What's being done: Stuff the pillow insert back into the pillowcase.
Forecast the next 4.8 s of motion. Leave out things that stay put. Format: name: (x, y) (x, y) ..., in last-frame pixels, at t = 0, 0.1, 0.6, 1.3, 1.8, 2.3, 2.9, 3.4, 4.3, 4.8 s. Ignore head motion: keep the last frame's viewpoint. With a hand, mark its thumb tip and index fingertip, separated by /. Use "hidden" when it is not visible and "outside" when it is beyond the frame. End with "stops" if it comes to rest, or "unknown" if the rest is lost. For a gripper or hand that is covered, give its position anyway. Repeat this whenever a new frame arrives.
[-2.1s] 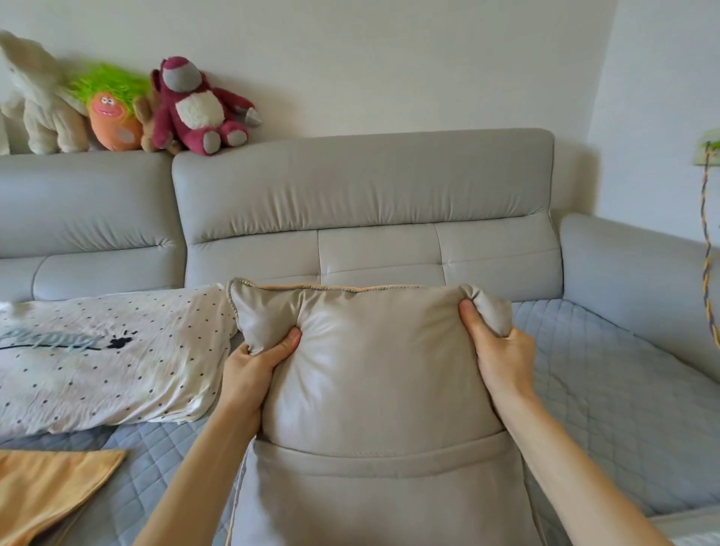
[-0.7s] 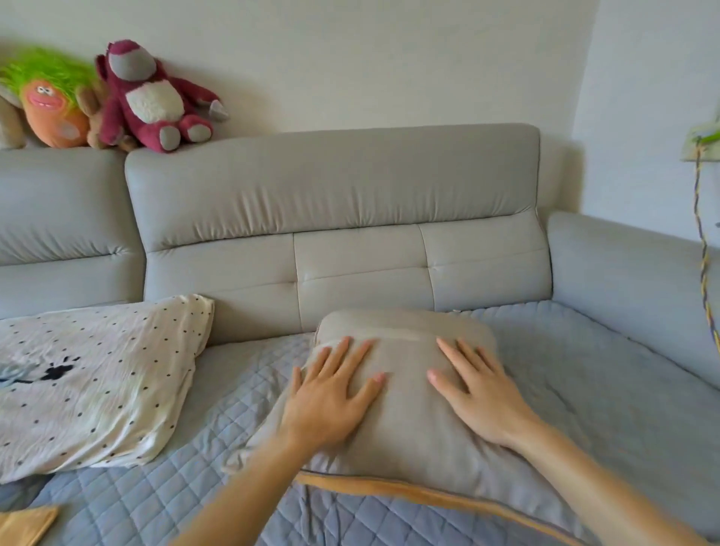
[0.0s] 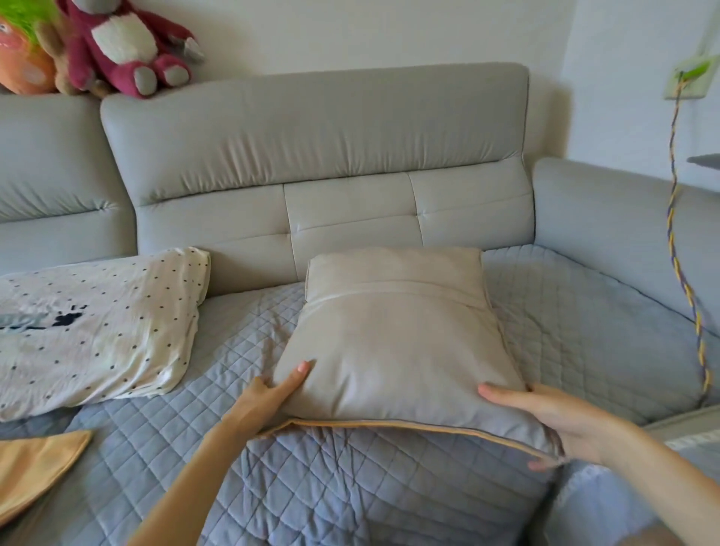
gray cushion with orange piping: (399, 343) (401, 345) (410, 357) (394, 317) (391, 326) (400, 334) (489, 305) (570, 217) (520, 197) (518, 196)
left hand: (311, 359)/(288, 389) (316, 367)/(295, 407) (320, 426)/(312, 413) (380, 272)/(364, 250) (381, 305)/(370, 294) (366, 334)/(307, 306) (425, 328)/(360, 272) (524, 247)/(472, 214) (490, 256)/(471, 219) (482, 276)/(479, 245)
right hand: (474, 394)/(482, 399) (479, 400)/(479, 403) (502, 439)/(498, 424) (401, 275)/(396, 259) (398, 301)/(398, 286) (430, 353)/(482, 306) (483, 335)/(521, 289) (578, 255)/(609, 227) (514, 249)/(542, 216) (510, 261)/(531, 230)

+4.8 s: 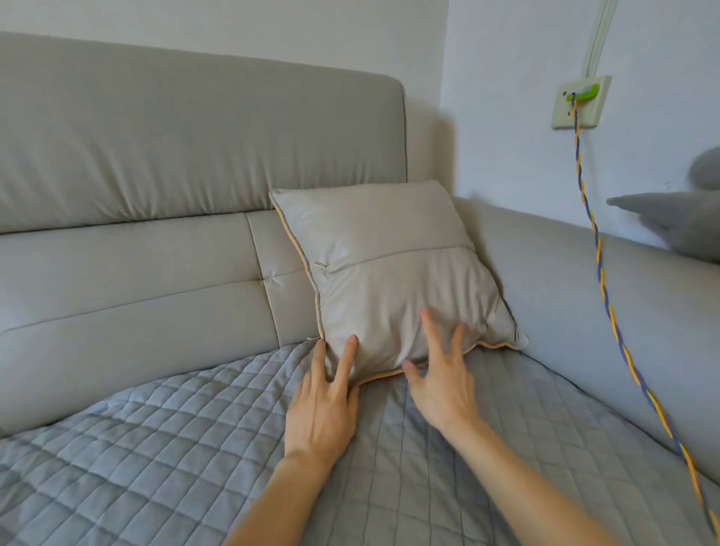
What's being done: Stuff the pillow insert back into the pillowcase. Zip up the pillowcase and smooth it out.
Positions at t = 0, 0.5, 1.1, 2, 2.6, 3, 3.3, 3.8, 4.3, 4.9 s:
gray cushion with orange piping: (391, 276) (399, 288) stops
left hand: (360, 389)/(350, 338) (301, 470)/(304, 425) unknown
right hand: (401, 359)/(427, 308) (396, 432)/(396, 405) unknown

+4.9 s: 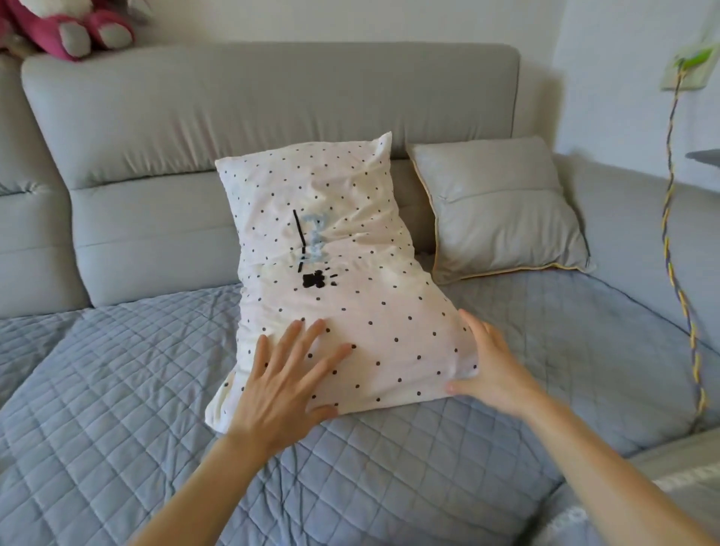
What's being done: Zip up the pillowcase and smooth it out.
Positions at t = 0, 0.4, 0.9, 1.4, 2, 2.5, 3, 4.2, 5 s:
white polka-dot pillowcase: (332, 287) (330, 276) (333, 288) (350, 249) (360, 268) (364, 259) (361, 267) (343, 269) (301, 269)
left hand: (334, 418)/(340, 341) (317, 374)/(332, 352) (347, 402)/(341, 345) (335, 236)/(346, 236) (382, 348)/(398, 335) (427, 303)/(446, 287) (424, 313)/(446, 308) (344, 371)/(393, 337) (296, 391)/(275, 359)
right hand: (441, 390)/(462, 310) (457, 336)/(462, 337) (446, 297)/(454, 308) (449, 306)/(463, 284) (469, 321)/(445, 307) (491, 308)/(477, 299) (464, 329)/(454, 325) (462, 305)/(471, 315) (377, 366)/(377, 353)

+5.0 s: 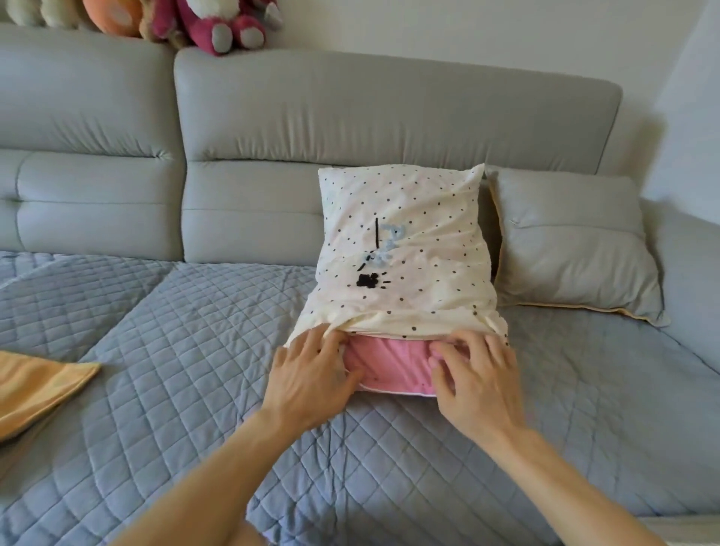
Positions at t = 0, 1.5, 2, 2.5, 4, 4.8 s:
white polka-dot pillowcase: (399, 259) (461, 300) (467, 264) (463, 289) (282, 318) (317, 279)
pink flower-print pillow: (391, 365) (509, 440) (544, 399) (541, 415) (482, 403) (479, 375)
left hand: (360, 366)/(345, 335) (603, 409)/(613, 400) (521, 258)/(504, 257) (444, 389)/(455, 347) (440, 307)/(434, 276) (470, 284)/(478, 277)
right hand: (437, 361)/(438, 350) (596, 423)/(608, 445) outside/(714, 418) (506, 417)/(540, 372) (507, 409)/(534, 409) (472, 313)/(501, 329)

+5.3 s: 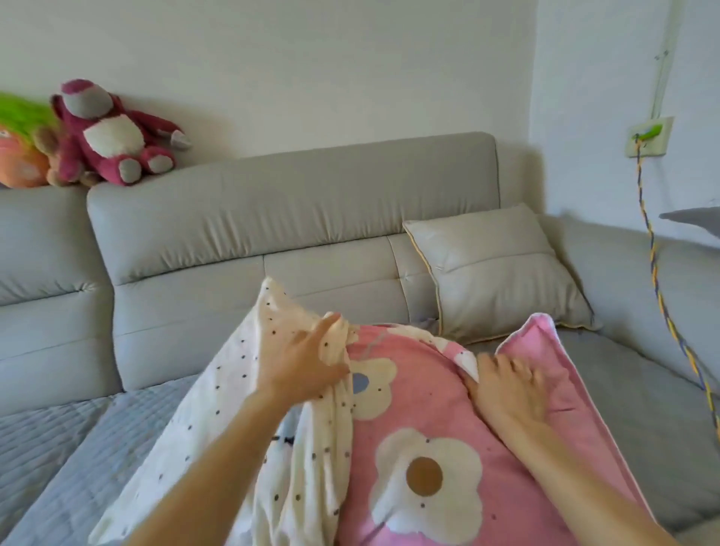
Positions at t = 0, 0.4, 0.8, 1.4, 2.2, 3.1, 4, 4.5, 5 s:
white polka-dot pillowcase: (253, 433) (252, 443) (243, 404) (233, 432) (227, 492) (218, 468) (160, 455) (202, 414) (167, 446)
pink flower-print pillow: (461, 450) (436, 479) (415, 460) (340, 515) outside (343, 480) outside (276, 526) (368, 413)
left hand: (349, 358)/(339, 314) (326, 532)/(296, 476) (233, 467)/(262, 416) (162, 486)/(131, 468) (123, 505)/(111, 499) (117, 478)/(115, 511) (104, 529)/(112, 517) (227, 395)/(228, 377) (273, 384)/(288, 360)
right hand: (467, 370)/(481, 378) outside/(360, 471) (410, 429)/(381, 400) outside/(292, 470) outside/(301, 539) (356, 487)/(328, 465) outside (267, 425)/(270, 422) (311, 401)/(331, 395)

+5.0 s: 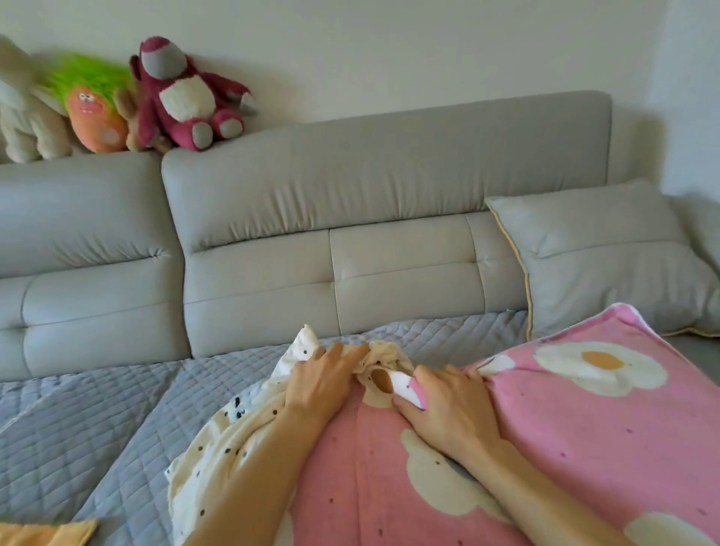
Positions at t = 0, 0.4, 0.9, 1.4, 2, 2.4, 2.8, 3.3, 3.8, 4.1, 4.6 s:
white polka-dot pillowcase: (242, 428) (199, 430) (233, 444) (228, 487) (236, 437) (246, 445) outside (265, 497) (244, 489) (37, 471) outside
pink flower-print pillow: (518, 445) (534, 439) (595, 417) (483, 405) stops
left hand: (349, 373)/(365, 348) (185, 330)/(193, 309) (317, 458)/(316, 411) outside/(252, 497) (117, 436)/(63, 419) (2, 438)/(31, 423) unknown
right hand: (396, 399)/(421, 395) (495, 319)/(510, 322) (505, 511)/(503, 420) (354, 498)/(325, 415) (311, 294)/(320, 280) (345, 343)/(357, 334) (431, 503)/(451, 531) (311, 460)/(324, 384) (341, 477)/(307, 460) (150, 450)/(114, 427) outside

